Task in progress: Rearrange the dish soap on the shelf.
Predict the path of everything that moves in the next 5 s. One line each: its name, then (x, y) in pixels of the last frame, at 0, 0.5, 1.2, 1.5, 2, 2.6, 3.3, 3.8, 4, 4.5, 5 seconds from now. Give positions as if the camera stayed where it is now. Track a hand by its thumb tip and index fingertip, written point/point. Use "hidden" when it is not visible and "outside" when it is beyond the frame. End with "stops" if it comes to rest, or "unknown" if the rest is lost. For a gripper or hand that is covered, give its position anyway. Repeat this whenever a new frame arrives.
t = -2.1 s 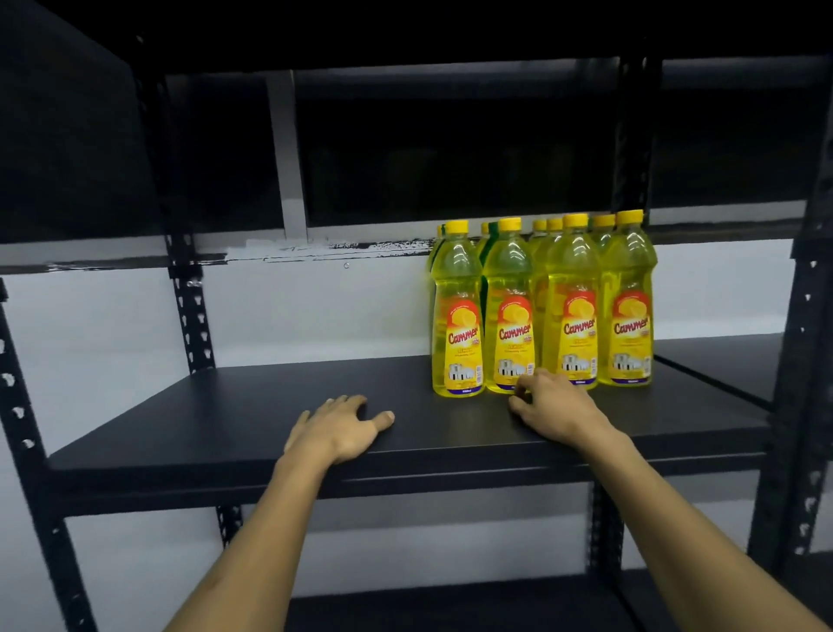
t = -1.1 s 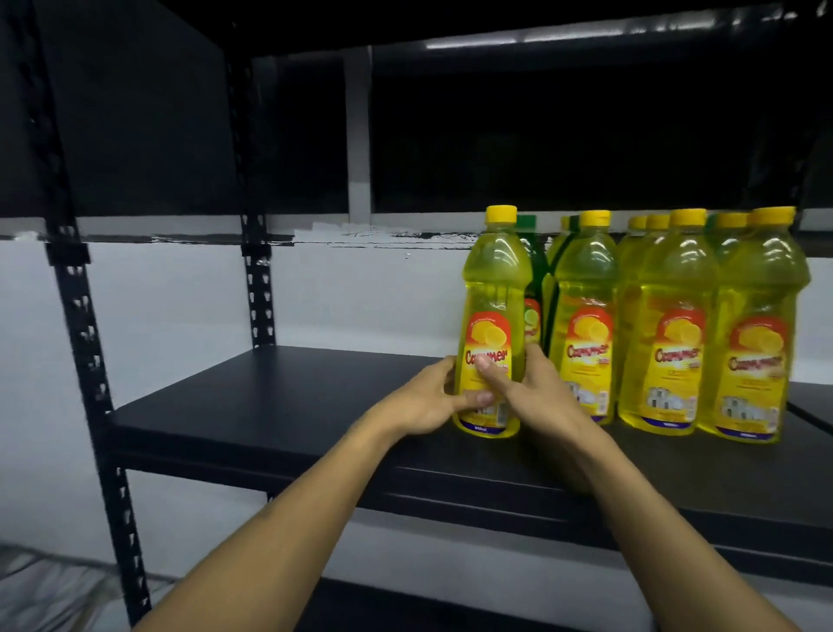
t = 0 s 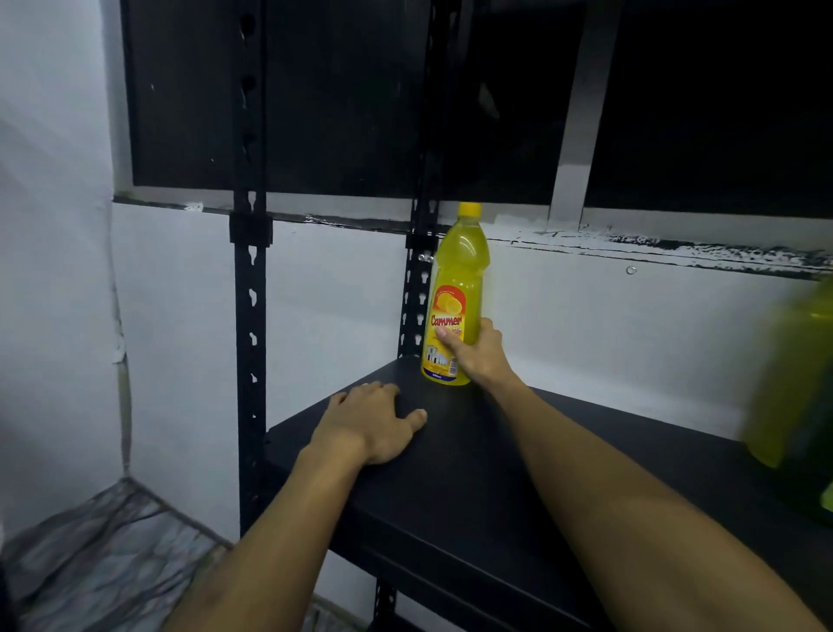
yellow dish soap bottle: outside outside outside outside outside outside (798, 417) (534, 341) (483, 323) (436, 304) (434, 301)
left hand: (424, 406)/(399, 387) (424, 407)/(398, 387) (420, 423)/(398, 417) (559, 510)/(514, 475) outside outside (559, 488)/(527, 458) (427, 427)/(400, 401) stops
right hand: (433, 322)/(460, 325) (438, 325)/(468, 321) (497, 420)/(510, 414) (645, 518)/(645, 512) outside outside (804, 474)/(794, 439) (508, 381)/(542, 361) (454, 363)/(494, 344) (410, 340)/(439, 324) (412, 333)/(443, 324)

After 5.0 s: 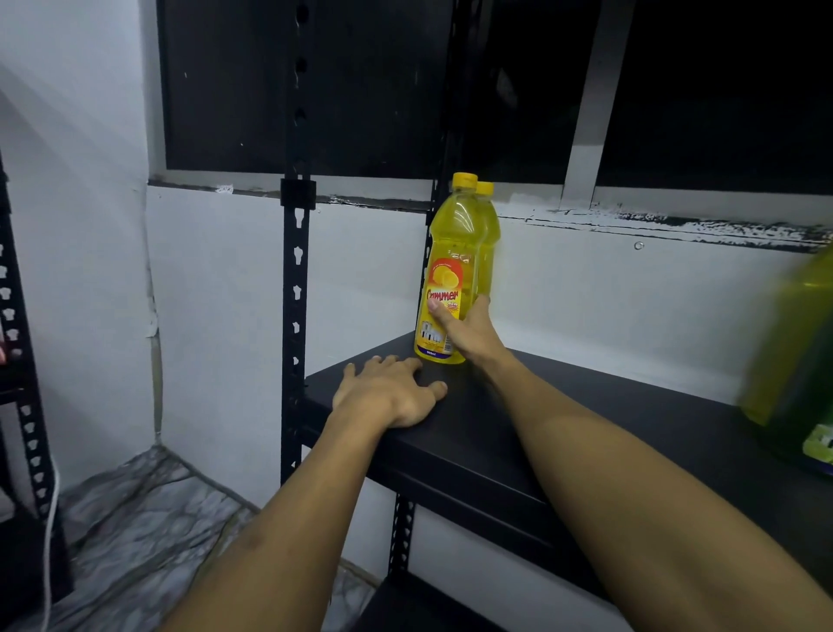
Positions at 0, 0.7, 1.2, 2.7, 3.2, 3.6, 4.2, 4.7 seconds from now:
green dish soap bottle: (810, 391) (810, 391) (810, 391) outside (827, 338) (741, 318) stops
left hand: (445, 378)/(419, 358) (445, 378)/(420, 359) (445, 375)/(416, 361) outside/(789, 392) outside/(766, 392) (750, 402)/(693, 369) outside/(799, 249) outside
right hand: (432, 301)/(460, 295) (428, 301)/(450, 298) (463, 368)/(487, 364) outside outside outside outside outside

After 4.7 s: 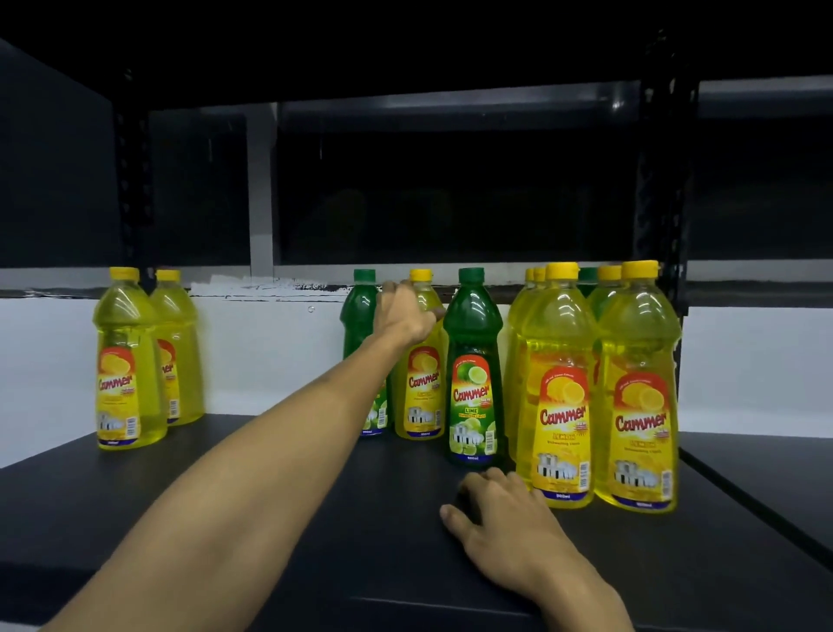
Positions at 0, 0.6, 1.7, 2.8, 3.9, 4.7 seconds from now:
yellow dish soap bottle: (420, 357) (406, 379) (236, 386) (94, 368) (84, 369) (74, 371)
left hand: (444, 310)/(416, 297) (421, 317)/(396, 293) (63, 482)/(39, 491) (78, 466)/(69, 454) (83, 467)/(75, 455) (39, 490)/(21, 492)
right hand: (441, 502)/(453, 485) (433, 497)/(457, 463) (182, 407)/(223, 391) (37, 398)/(95, 377) (47, 415)/(101, 395) (126, 497)/(169, 500)

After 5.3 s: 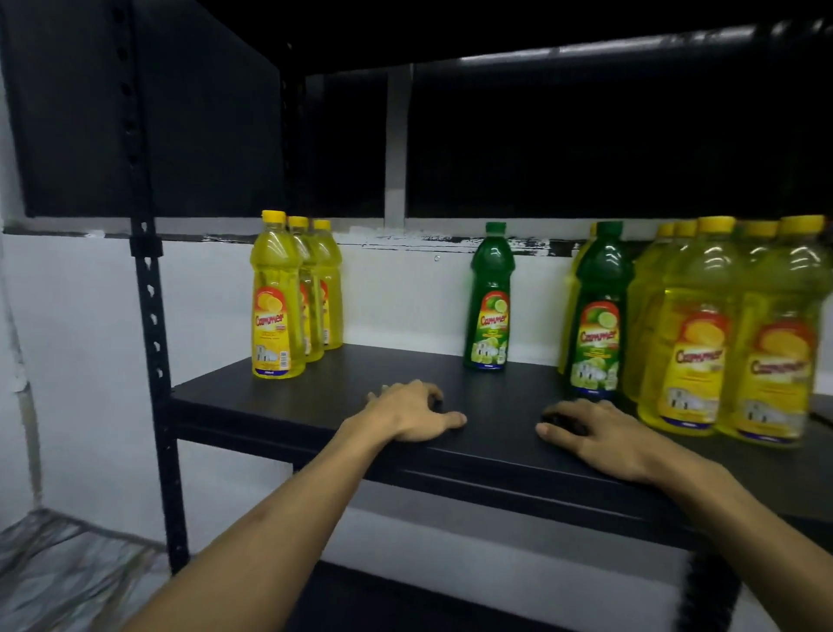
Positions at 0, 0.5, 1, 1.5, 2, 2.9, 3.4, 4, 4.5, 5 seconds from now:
green dish soap bottle: (491, 300) (491, 300) (491, 300) (491, 300) (494, 298) (399, 297) (371, 289) (379, 288) (378, 288) (385, 288)
left hand: (468, 414)/(443, 398) (504, 411)/(477, 392) (502, 411)/(476, 391) (508, 365)/(473, 346) (497, 350)/(474, 335) (385, 366)/(358, 354) (384, 363)/(355, 352) (377, 354)/(355, 364) (378, 355)/(356, 359) (425, 376)/(407, 369)
right hand: (536, 425)/(540, 417) (547, 421)/(564, 413) (550, 423)/(567, 416) (536, 417)/(554, 406) (492, 317)/(514, 307) (384, 323)/(404, 313) (361, 315)/(382, 305) (371, 312)/(393, 309) (373, 318)/(399, 316) (531, 305)/(543, 295)

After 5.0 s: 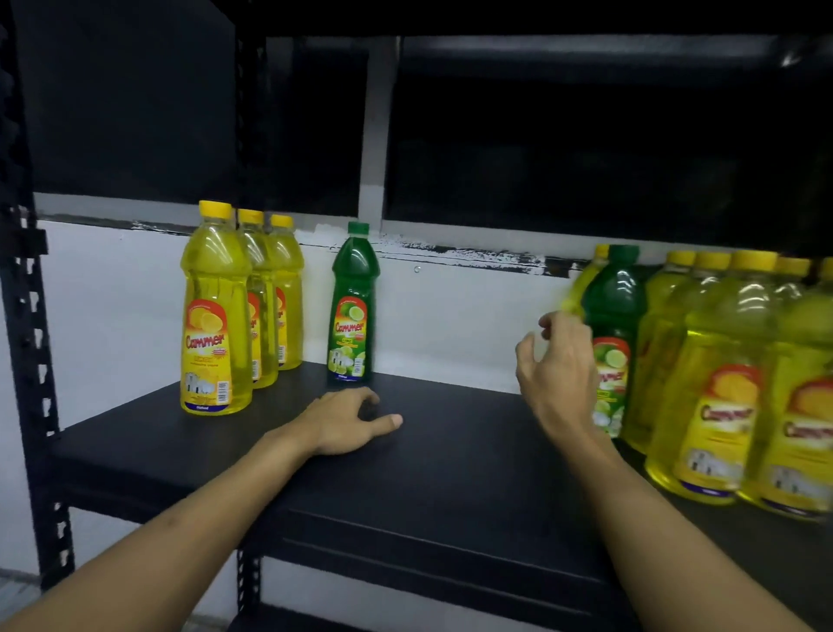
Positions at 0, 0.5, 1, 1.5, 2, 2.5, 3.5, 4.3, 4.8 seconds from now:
green dish soap bottle: (612, 343) (606, 346) (584, 371) (578, 378) (567, 379) (439, 346) (337, 312) (332, 313) (330, 314)
left hand: (401, 418)/(379, 402) (553, 471)/(520, 418) (576, 511)/(515, 418) (569, 500)/(541, 442) (532, 501)/(506, 463) (353, 434)/(330, 409) (351, 431)/(315, 402) stops
right hand: (531, 338)/(545, 326) (570, 382)/(649, 352) (548, 415)/(634, 374) (547, 436)/(606, 413) (541, 439)/(574, 403) (410, 403)/(452, 379) (310, 364)/(347, 345) (307, 364)/(341, 349) (330, 381)/(372, 357)

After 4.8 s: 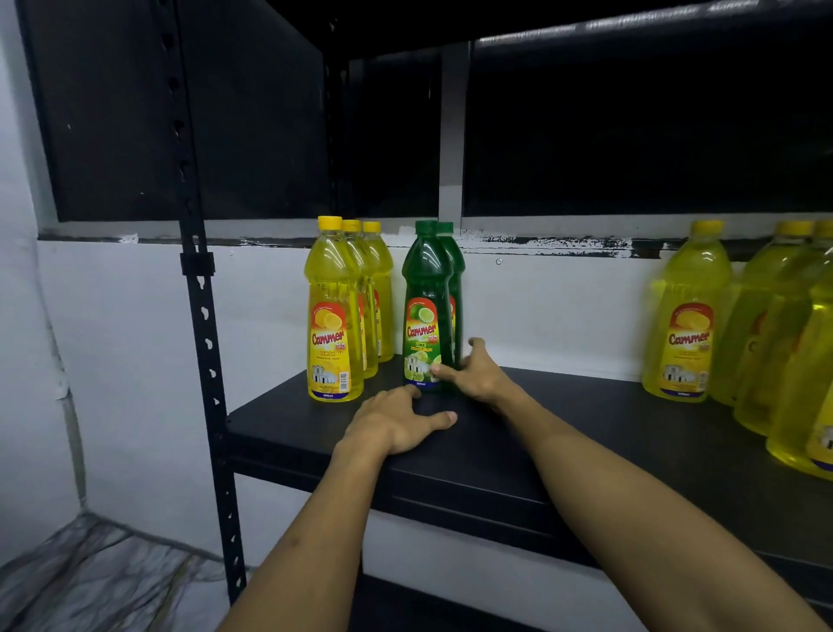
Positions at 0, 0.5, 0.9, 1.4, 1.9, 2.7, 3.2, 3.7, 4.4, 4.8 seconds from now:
yellow dish soap bottle: (810, 384) (810, 384) (810, 384) outside (800, 346) outside outside outside (654, 315) (651, 313)
yellow dish soap bottle: outside outside outside outside outside outside outside (779, 354) (698, 328) (698, 328)
left hand: (457, 413)/(418, 394) (447, 410)/(415, 403) (586, 459)/(580, 445) outside/(805, 367) (768, 395)/(704, 358) (739, 358)/(687, 307) outside (823, 394)/(750, 342) (638, 341)/(603, 319) (652, 356)/(620, 325)
right hand: (431, 370)/(463, 347) (611, 463)/(611, 449) (820, 509)/(817, 510) (830, 490)/outside (825, 489)/(826, 480) (825, 487)/(822, 482) outside/(824, 474) outside outside outside

